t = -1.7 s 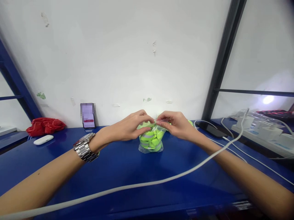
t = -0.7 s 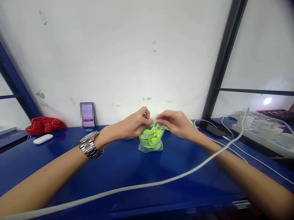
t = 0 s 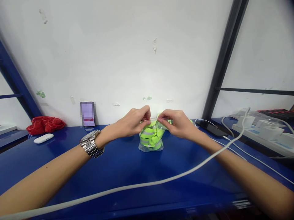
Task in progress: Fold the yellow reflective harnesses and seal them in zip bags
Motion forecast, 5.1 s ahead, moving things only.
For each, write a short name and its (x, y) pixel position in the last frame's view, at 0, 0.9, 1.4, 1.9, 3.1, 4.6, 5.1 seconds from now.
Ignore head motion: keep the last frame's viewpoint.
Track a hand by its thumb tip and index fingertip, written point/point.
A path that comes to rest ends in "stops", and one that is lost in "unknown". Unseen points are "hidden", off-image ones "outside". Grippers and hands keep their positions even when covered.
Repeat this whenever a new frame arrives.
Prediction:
left hand: (150, 123)/(151, 119) (152, 122)/(151, 125) (152, 122)/(151, 124) (152, 123)/(152, 125) (151, 122)/(148, 124) (140, 123)/(138, 125) (136, 121)/(133, 124)

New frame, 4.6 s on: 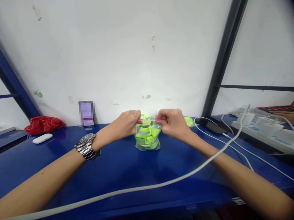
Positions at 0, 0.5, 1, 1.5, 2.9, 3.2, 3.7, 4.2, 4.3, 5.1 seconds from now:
zip bag packed with yellow harness: (148, 136) (147, 134) (144, 134) hidden (104, 124) stops
yellow reflective harness with black buckle: hidden hidden (126, 119) (126, 119) (128, 122) (135, 125) (135, 125) (133, 128) (133, 128) (134, 132)
clear zip bag: hidden hidden (126, 119) (126, 119) (129, 122) (136, 126) (136, 126) (134, 129) (134, 129) (136, 135)
left hand: (139, 121)/(137, 124) (135, 119)/(132, 123) (139, 129)/(137, 122) unknown
right hand: (160, 121)/(158, 124) (156, 120)/(154, 121) (151, 122)/(150, 122) (143, 133)/(139, 131) (132, 130)/(134, 133) (139, 141)/(140, 144) (139, 142)/(139, 142) (139, 139)/(138, 142) (139, 139)/(139, 143) (145, 134)/(149, 138)

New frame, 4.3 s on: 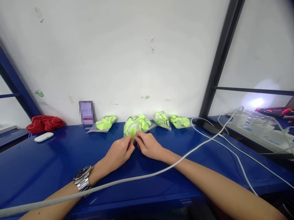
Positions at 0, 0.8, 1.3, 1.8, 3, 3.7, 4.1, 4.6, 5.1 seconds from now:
yellow reflective harness with black buckle: (131, 128) (132, 132) (133, 135) (128, 136) (151, 141) (143, 145) (142, 141) (142, 139) (146, 130)
clear zip bag: (131, 130) (133, 135) (134, 135) (128, 135) (95, 143) (89, 141) stops
left hand: (133, 143)/(131, 147) (129, 138)/(129, 140) (119, 127)/(121, 131) (115, 127)/(112, 136) (89, 127)/(84, 131) (144, 126)/(139, 120) (138, 122)/(137, 121) (140, 137)/(139, 137) (131, 135)/(136, 134)
right hand: (137, 139)/(136, 142) (143, 134)/(146, 138) (148, 127)/(151, 126) (141, 138)/(138, 132) (166, 119)/(163, 118) (142, 154)/(138, 149) (153, 147)/(144, 149) (153, 143)/(149, 149) (148, 149)/(143, 151)

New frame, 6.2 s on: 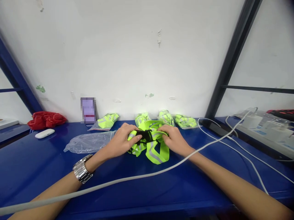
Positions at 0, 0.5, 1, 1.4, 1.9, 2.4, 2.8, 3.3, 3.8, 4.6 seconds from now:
yellow reflective harness with black buckle: (151, 140) (156, 138) (146, 151) (141, 129) (139, 131) (145, 132) stops
left hand: (141, 137)/(140, 135) (146, 150)/(149, 145) (165, 142)/(167, 124) (149, 104)/(150, 98) (146, 108)/(139, 102) (164, 161)/(162, 139) (150, 156)/(147, 146) (147, 156)/(145, 142) (147, 158)/(146, 144) (148, 156)/(146, 145)
right hand: (165, 137)/(156, 135) (150, 156)/(147, 149) (148, 180)/(140, 162) (145, 160)/(140, 143) (148, 145)/(154, 146) (154, 147)/(149, 144) (153, 157)/(149, 141) (152, 155)/(150, 138) (152, 155)/(153, 141) (153, 153)/(149, 145)

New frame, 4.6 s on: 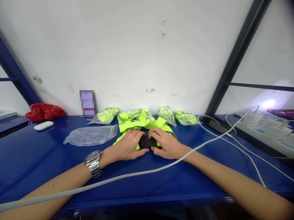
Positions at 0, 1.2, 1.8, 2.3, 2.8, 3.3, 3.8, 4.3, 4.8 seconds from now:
left hand: (148, 150)/(146, 139) (143, 151)/(146, 134) (139, 147)/(142, 131) (143, 150)/(144, 133) (143, 150)/(144, 133) (142, 151)/(144, 133) (142, 150)/(145, 133) (144, 154)/(148, 136) (145, 154)/(149, 134)
right hand: (153, 147)/(149, 139) (157, 146)/(152, 136) (163, 140)/(160, 131) (161, 144)/(156, 132) (161, 144)/(156, 132) (160, 145)/(156, 132) (160, 146)/(156, 132) (157, 151)/(153, 135) (155, 150)/(151, 133)

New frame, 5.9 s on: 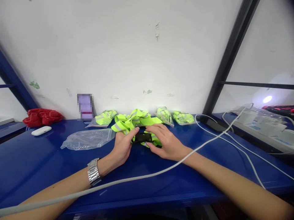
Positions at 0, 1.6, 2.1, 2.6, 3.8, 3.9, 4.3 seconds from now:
right hand: (149, 146)/(144, 136) (155, 137)/(147, 133) (149, 144)/(143, 144) (143, 138)/(139, 135) (156, 134)/(166, 141) (155, 134)/(163, 142) (150, 145)/(158, 152)

